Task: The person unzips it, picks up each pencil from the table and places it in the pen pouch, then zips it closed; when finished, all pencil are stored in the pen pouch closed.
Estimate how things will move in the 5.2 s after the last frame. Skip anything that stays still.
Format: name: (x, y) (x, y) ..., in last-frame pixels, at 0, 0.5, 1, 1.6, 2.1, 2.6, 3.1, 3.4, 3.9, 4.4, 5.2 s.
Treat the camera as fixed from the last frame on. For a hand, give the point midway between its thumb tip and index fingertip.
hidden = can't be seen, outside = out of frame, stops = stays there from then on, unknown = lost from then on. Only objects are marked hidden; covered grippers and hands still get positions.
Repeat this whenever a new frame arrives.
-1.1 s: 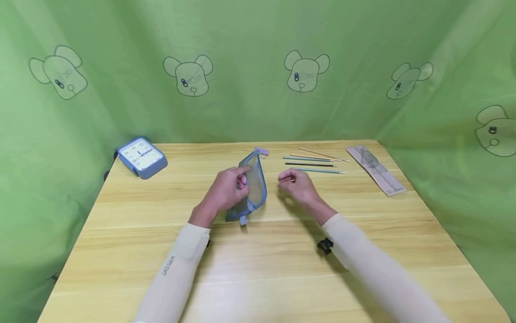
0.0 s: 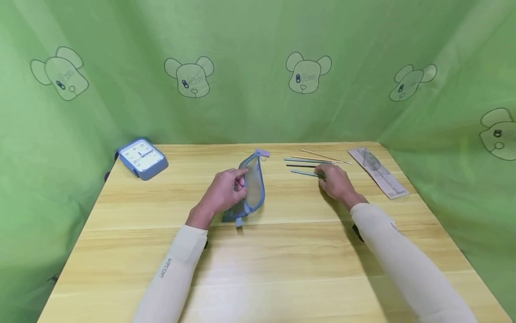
light blue pencil: (314, 175) (311, 184) (307, 196) (303, 199) (295, 184) (270, 194) (264, 194) hidden hidden hidden hidden
left hand: (259, 180) (260, 180) (261, 181) (260, 181) (260, 181) (263, 181) (273, 187) (268, 183) (262, 181) stops
right hand: (329, 176) (324, 185) (318, 196) (316, 202) (308, 186) (283, 192) (275, 187) (279, 184) (312, 175) (319, 169) (323, 176)

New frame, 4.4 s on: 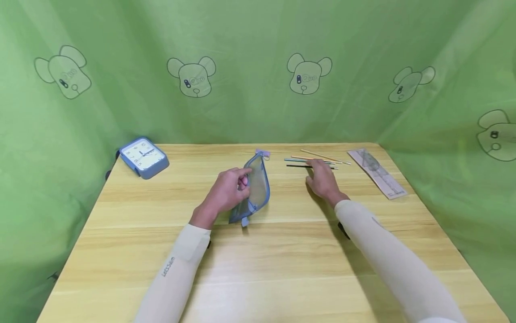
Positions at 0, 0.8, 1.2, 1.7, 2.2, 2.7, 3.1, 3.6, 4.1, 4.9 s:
blue mesh pen pouch: (254, 190) (254, 191) (254, 192) (255, 192) (254, 192) (254, 192) (256, 194) (267, 201) (266, 199) (258, 192)
black pencil: (309, 166) (309, 176) (307, 188) (300, 197) (299, 197) (295, 186) (283, 193) (280, 195) hidden hidden
left hand: (262, 180) (262, 180) (263, 180) (263, 181) (262, 180) (263, 180) (266, 182) (282, 192) (279, 189) (266, 182)
right hand: (319, 169) (322, 176) (318, 186) (313, 198) (313, 199) (308, 189) (298, 195) (291, 193) (286, 192) (324, 168)

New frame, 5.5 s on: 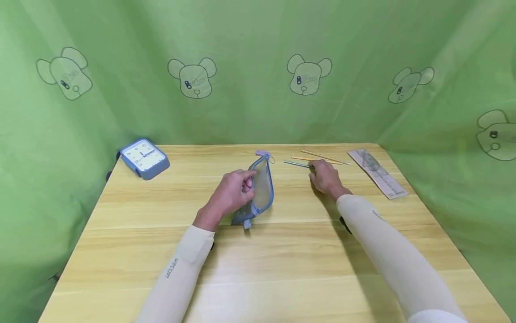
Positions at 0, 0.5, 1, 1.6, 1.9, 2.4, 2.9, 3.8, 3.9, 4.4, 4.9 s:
teal blue pencil: (306, 166) (306, 179) (304, 196) (301, 200) (298, 191) (277, 195) (266, 192) hidden hidden hidden hidden
orange pencil: (315, 160) (315, 160) (315, 160) (315, 160) (315, 160) (315, 160) (315, 160) (315, 160) (316, 161) (314, 166) (311, 177)
right hand: (321, 169) (320, 180) (316, 196) (314, 201) (310, 193) (289, 195) (279, 190) (331, 167) (331, 166) (331, 165) (329, 175)

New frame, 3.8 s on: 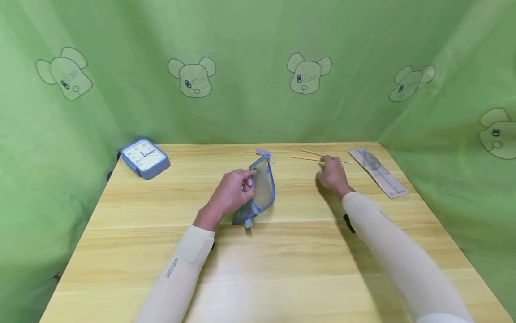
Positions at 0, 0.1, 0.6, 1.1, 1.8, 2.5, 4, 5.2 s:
orange pencil: (316, 160) (316, 160) (315, 165) (312, 177) (302, 196) (301, 196) hidden hidden
left hand: (266, 181) (266, 181) (265, 180) (265, 181) (266, 181) (266, 182) (277, 186) (266, 181)
right hand: (332, 167) (332, 165) (332, 164) (330, 175) (317, 199) (316, 200) (282, 196) (344, 159)

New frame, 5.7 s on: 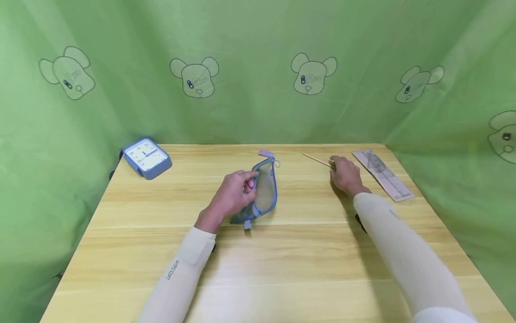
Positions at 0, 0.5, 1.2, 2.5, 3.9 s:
yellow pencil: (327, 164) (315, 182) (308, 196) (279, 196) hidden
left hand: (269, 183) (269, 183) (270, 184) (278, 189) (264, 180)
right hand: (343, 164) (329, 182) (321, 196) (291, 195) (306, 184)

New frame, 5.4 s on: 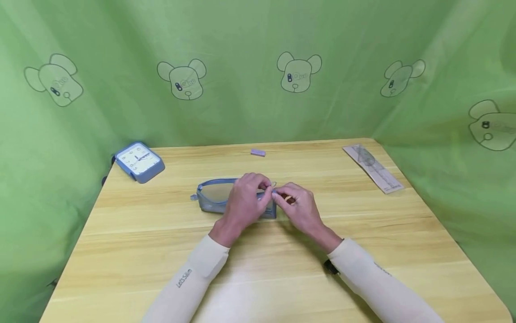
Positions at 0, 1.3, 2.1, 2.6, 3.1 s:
blue mesh pen pouch: (224, 197) (261, 196) (268, 197) (267, 198) (257, 205)
left hand: (283, 186) (253, 181) (238, 175) (240, 173) (238, 171)
right hand: (284, 194) (304, 194) (321, 198) (317, 200) (292, 228)

